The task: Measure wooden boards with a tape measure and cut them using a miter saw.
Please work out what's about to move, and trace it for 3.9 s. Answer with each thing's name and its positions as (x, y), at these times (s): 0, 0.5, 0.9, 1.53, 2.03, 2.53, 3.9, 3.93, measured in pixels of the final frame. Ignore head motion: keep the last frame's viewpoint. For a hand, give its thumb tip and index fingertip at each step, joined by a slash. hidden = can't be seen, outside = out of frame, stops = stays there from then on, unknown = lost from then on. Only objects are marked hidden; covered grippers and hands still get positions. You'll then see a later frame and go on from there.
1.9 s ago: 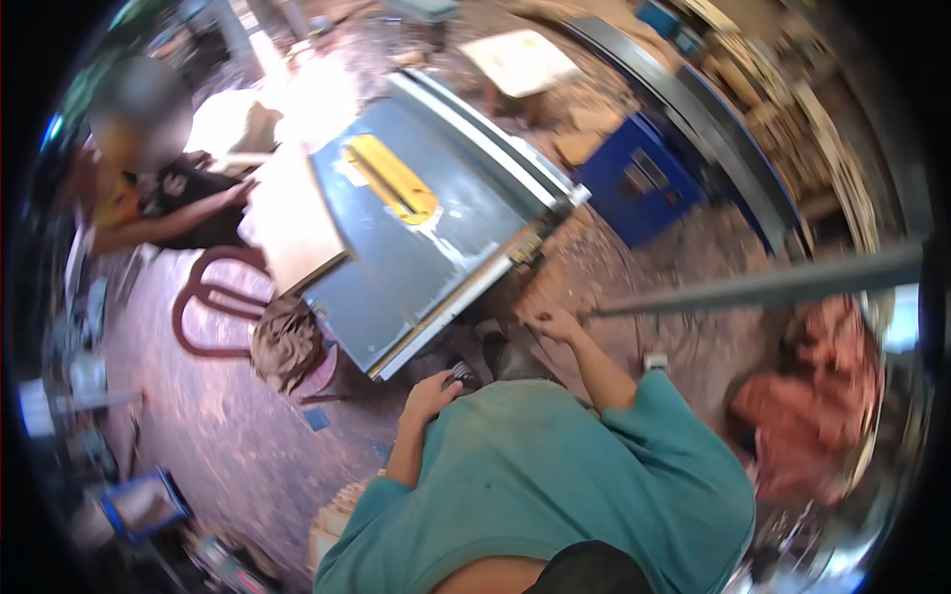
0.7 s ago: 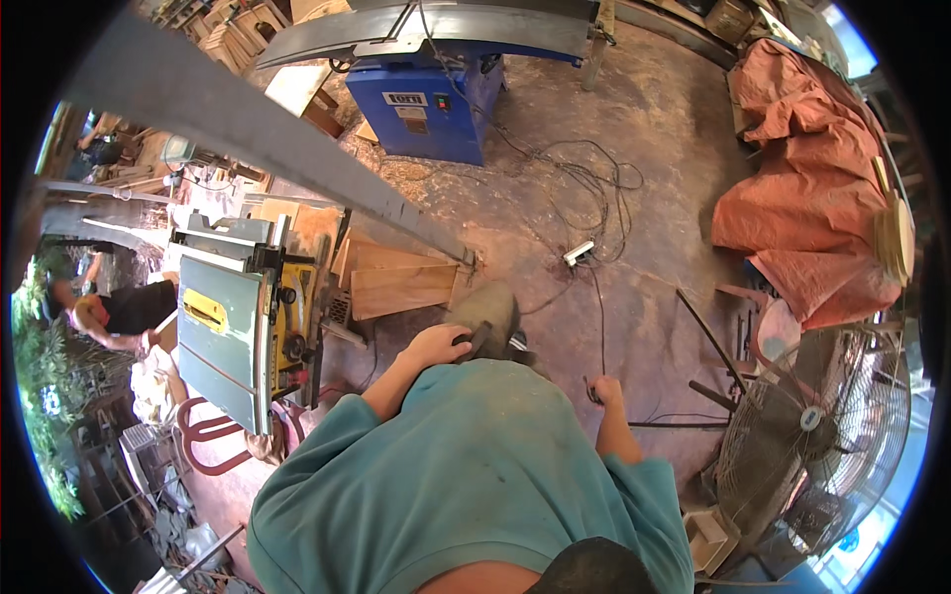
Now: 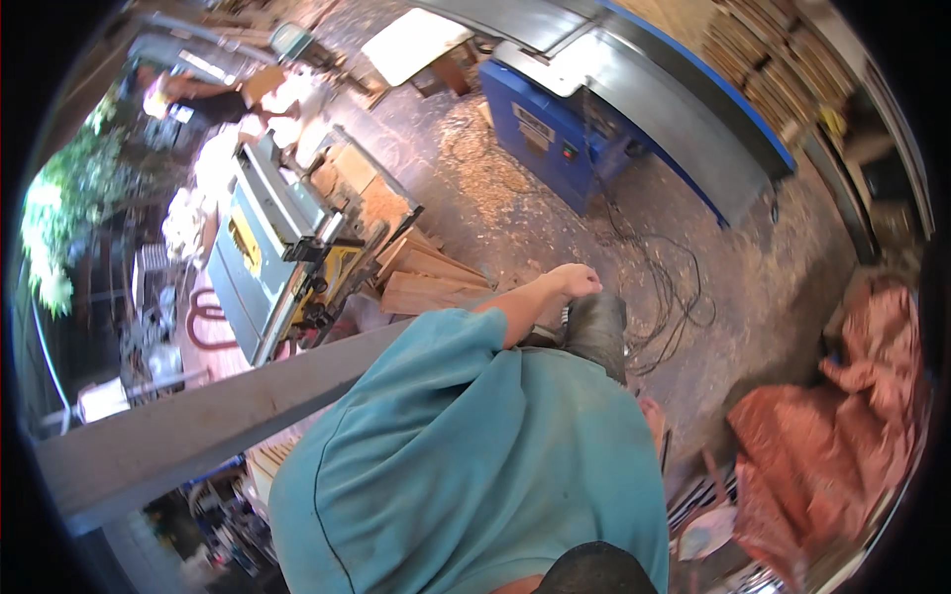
blue and black tape measure: (601, 391) (667, 219) (509, 96) (401, 27) (381, 28) (298, 51) (239, 38) (240, 36)
left hand: (593, 288)/(590, 283) (453, 206)/(451, 211) (417, 177)/(420, 184) (346, 129)/(352, 133) (313, 111)/(320, 116) (277, 111)/(282, 115) (230, 100)/(232, 101) (232, 100)/(234, 101)
right hand: (639, 405)/(639, 398) (649, 207)/(647, 210) (490, 92)/(495, 96) (392, 31)/(397, 30) (374, 31)/(377, 30) (293, 53)/(297, 56) (237, 41)/(240, 38) (237, 38)/(242, 35)

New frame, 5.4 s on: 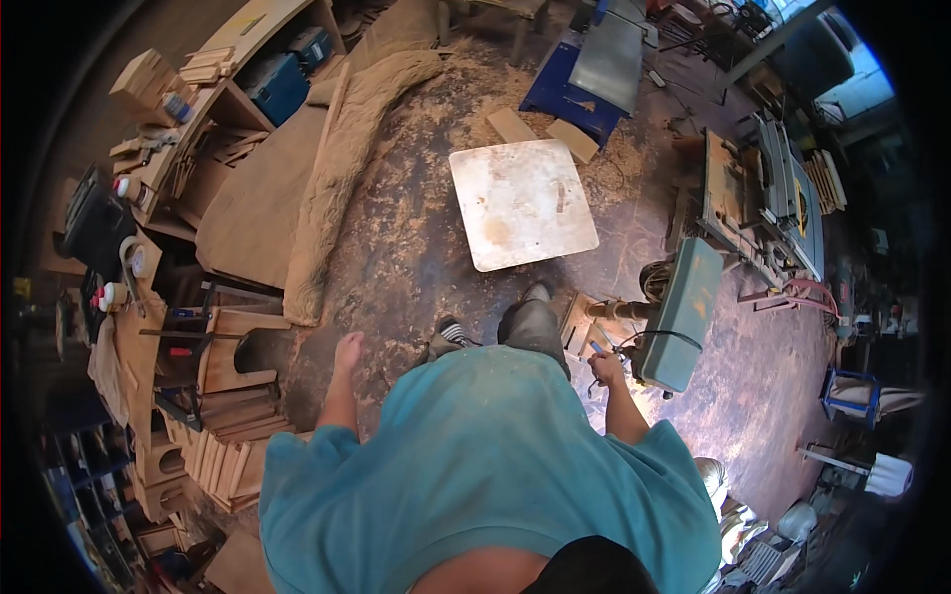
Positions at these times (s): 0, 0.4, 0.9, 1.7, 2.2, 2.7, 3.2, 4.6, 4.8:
blue and black tape measure: (599, 352) (578, 325) (576, 307) (574, 336) (588, 229) (617, 224) (550, 111) hidden hidden
left hand: (361, 329)/(363, 331) (374, 332)/(378, 334) (333, 376)/(338, 384) (380, 246)/(376, 240) (422, 306)/(420, 301) (441, 187)/(435, 194) (453, 173)/(455, 182) outside/(375, 6) outside
right hand: (591, 355)/(591, 357) (571, 317)/(574, 311) (572, 304)/(575, 302) (571, 323)/(565, 324) (582, 215)/(581, 217) (616, 213)/(607, 214) (550, 104)/(545, 106) outside/(459, 0) outside

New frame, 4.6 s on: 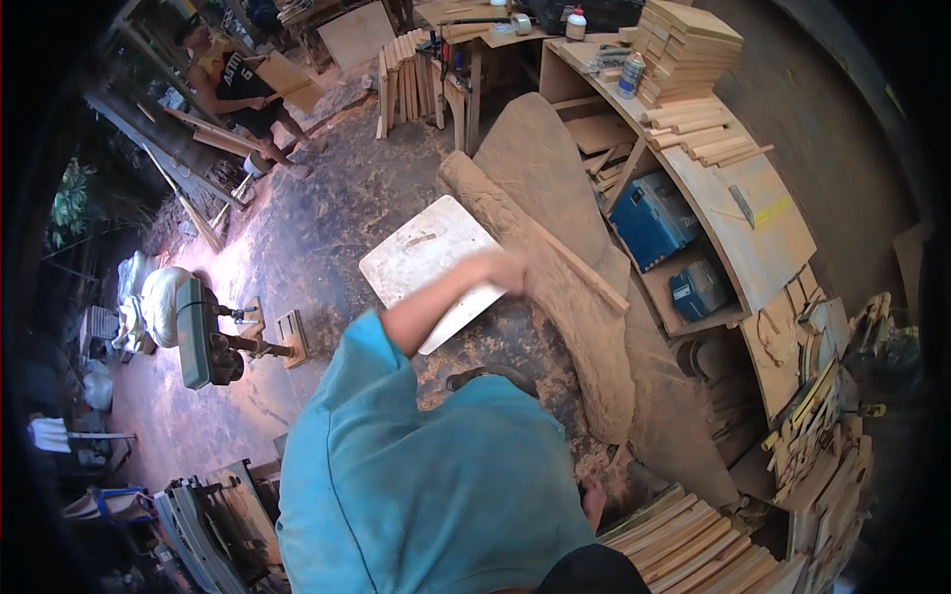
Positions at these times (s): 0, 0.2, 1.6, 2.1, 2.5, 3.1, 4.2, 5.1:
blue and black tape measure: hidden hidden (622, 355) (598, 367) (575, 378) (414, 439) hidden hidden
left hand: (531, 287)/(531, 276) (516, 410)/(519, 399) (239, 526)/(244, 540) (365, 430)/(357, 427) (515, 386)/(505, 381) (398, 417)/(408, 410) (413, 431)/(413, 429) (402, 427)/(408, 427)
right hand: (583, 481)/(581, 474) (584, 507)/(582, 501) (610, 353)/(604, 356) (619, 381)/(621, 384) (564, 367)/(555, 361) (391, 371)/(381, 366) (227, 199)/(211, 196) (270, 185)/(252, 188)

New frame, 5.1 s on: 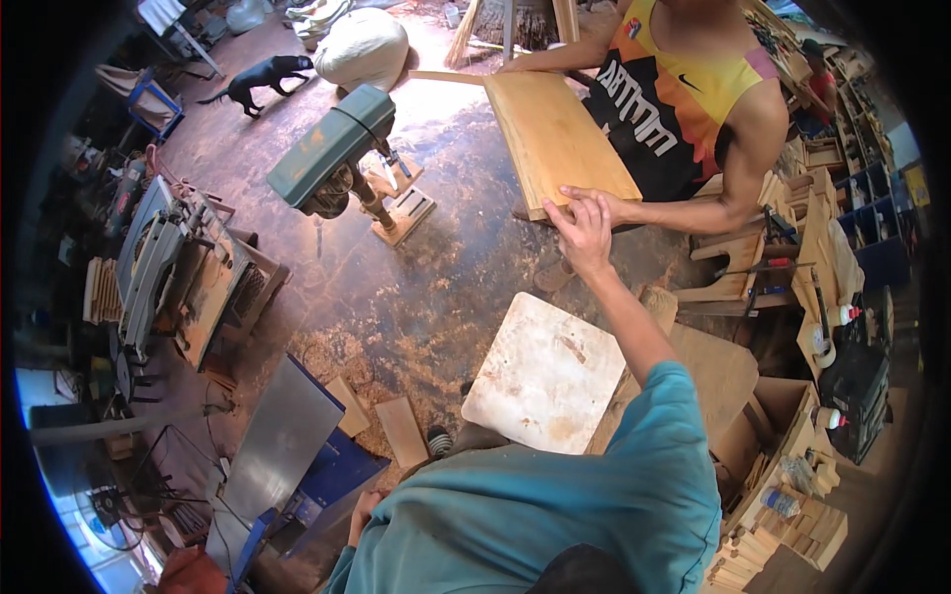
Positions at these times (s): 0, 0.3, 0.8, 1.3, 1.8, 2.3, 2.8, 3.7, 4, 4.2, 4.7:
right hand: (566, 220)/(549, 199) (583, 181)/(581, 159) (612, 175)/(613, 185) (595, 188)/(595, 192) (598, 181)/(598, 185) (566, 166)/(570, 151) (141, 332)/(157, 344) (191, 374)/(215, 379) (343, 413)/(361, 418) (514, 420)/(520, 421) (531, 446)/(530, 447)

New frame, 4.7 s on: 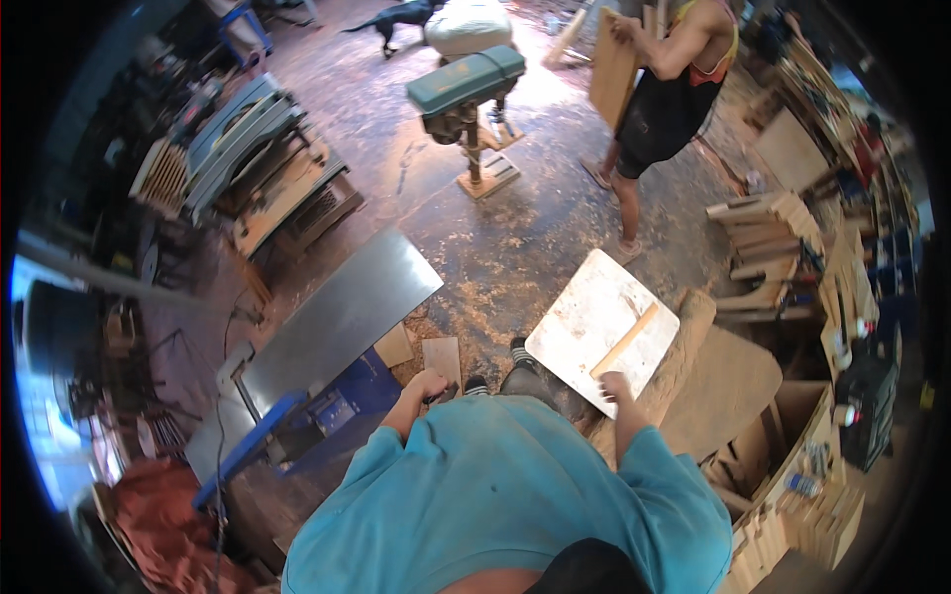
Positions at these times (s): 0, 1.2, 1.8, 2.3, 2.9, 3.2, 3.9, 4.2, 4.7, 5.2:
left hand: (445, 381)/(443, 387) (447, 476)/(453, 481) (457, 479)/(464, 483) (465, 480)/(470, 486) (504, 422)/(503, 421) (476, 496)/(481, 494) (597, 485)/(598, 482) (580, 503)/(580, 499) (532, 535)/(537, 532) (583, 518)/(586, 514)
right hand: (598, 372)/(596, 375) (506, 330)/(509, 332) (510, 332)/(510, 335) (506, 331)/(512, 333) (476, 356)/(481, 354) (489, 373)/(493, 367) (437, 490)/(438, 493) (439, 430)/(441, 431) (473, 407)/(476, 403) (470, 411)/(470, 414)

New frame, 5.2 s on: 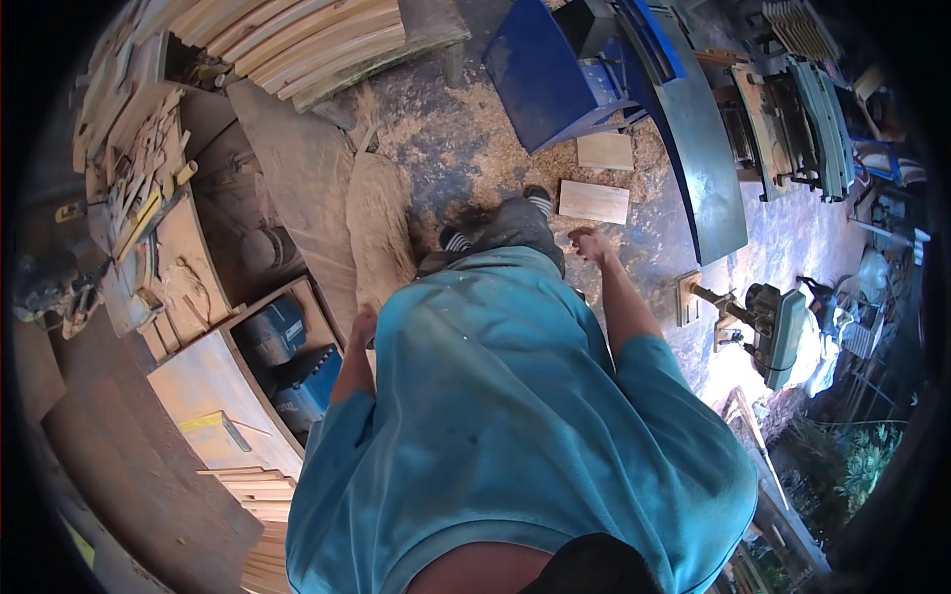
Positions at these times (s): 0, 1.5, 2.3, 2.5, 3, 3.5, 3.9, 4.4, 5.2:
left hand: (380, 310)/(381, 313) (470, 200)/(464, 199) (474, 195)/(463, 192) (477, 196)/(461, 195) (473, 196)/(458, 190) (476, 198)/(464, 195) stops
right hand: (580, 237)/(569, 232) (644, 292)/(639, 288) (634, 277)/(627, 276) (642, 270)/(636, 266) (630, 272)/(624, 272) stops

